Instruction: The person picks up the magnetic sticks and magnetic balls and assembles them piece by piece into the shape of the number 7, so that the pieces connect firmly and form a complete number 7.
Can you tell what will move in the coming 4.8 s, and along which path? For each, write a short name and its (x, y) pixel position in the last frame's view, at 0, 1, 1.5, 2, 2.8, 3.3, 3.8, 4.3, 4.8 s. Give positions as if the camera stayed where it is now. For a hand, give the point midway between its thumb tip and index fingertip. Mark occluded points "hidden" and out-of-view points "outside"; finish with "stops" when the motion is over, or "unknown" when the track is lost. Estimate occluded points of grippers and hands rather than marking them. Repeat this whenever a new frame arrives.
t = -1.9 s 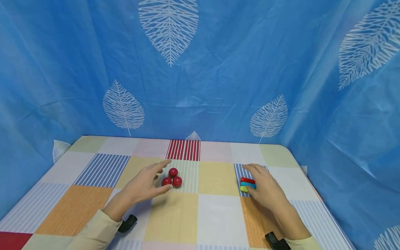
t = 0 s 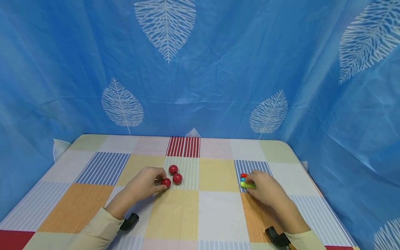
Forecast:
red magnetic ball: (166, 183) (172, 194) (174, 198) (176, 200) (180, 205) stops
yellow-green magnetic stick: (248, 185) (247, 187) (246, 191) (241, 194) (236, 197) (232, 201) (225, 202) (213, 208) (208, 211)
left hand: (167, 186) (173, 197) (176, 200) (178, 202) (182, 208) stops
right hand: (247, 188) (248, 190) (246, 195) (243, 196) (236, 199) (232, 204) (225, 205) (214, 211) (208, 214)

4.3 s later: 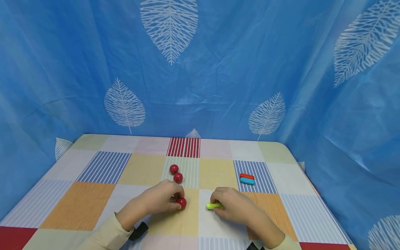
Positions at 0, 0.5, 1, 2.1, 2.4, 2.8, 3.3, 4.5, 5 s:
yellow-green magnetic stick: (214, 206) (208, 208) (202, 209) (194, 204) stops
right hand: (214, 209) (209, 211) (204, 212) (195, 206) (192, 206) (193, 207) (192, 197) (181, 177) (180, 180)

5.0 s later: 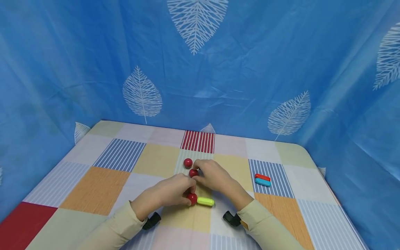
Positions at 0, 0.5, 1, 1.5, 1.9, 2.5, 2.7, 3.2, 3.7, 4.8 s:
red magnetic ball: (194, 174) (199, 176) (209, 181) (220, 185) (224, 192) (228, 201) (226, 201) (221, 202) stops
right hand: (194, 175) (198, 178) (208, 183) (219, 187) (224, 193) (227, 202) (226, 204) (221, 205) (232, 192) (264, 185)

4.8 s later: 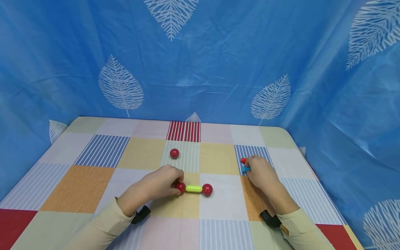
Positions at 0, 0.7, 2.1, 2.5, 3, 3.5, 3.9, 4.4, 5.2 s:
blue magnetic stick: (246, 169) (239, 185) (214, 209) (207, 208) (202, 204) stops
right hand: (249, 170) (239, 188) (216, 209) (210, 209) (206, 205) (207, 204) (211, 202) (230, 178) (248, 162)

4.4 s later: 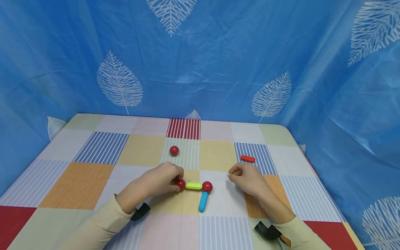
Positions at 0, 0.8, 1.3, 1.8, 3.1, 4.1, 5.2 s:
red magnetic stick: (248, 159) (247, 159) (246, 164) (244, 171) (218, 190) (188, 212) (186, 214)
right hand: (231, 176) (249, 159) (248, 165) (244, 173) (215, 193) (192, 219) (202, 203)

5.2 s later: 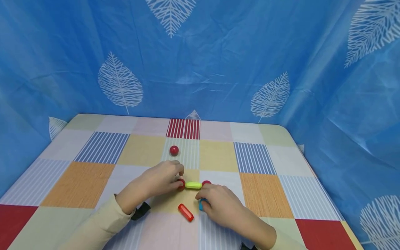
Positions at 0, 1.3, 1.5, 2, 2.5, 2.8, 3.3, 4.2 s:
left hand: (183, 182) (190, 218) (191, 216) (191, 216) (194, 217) (191, 217) (190, 208) (190, 213)

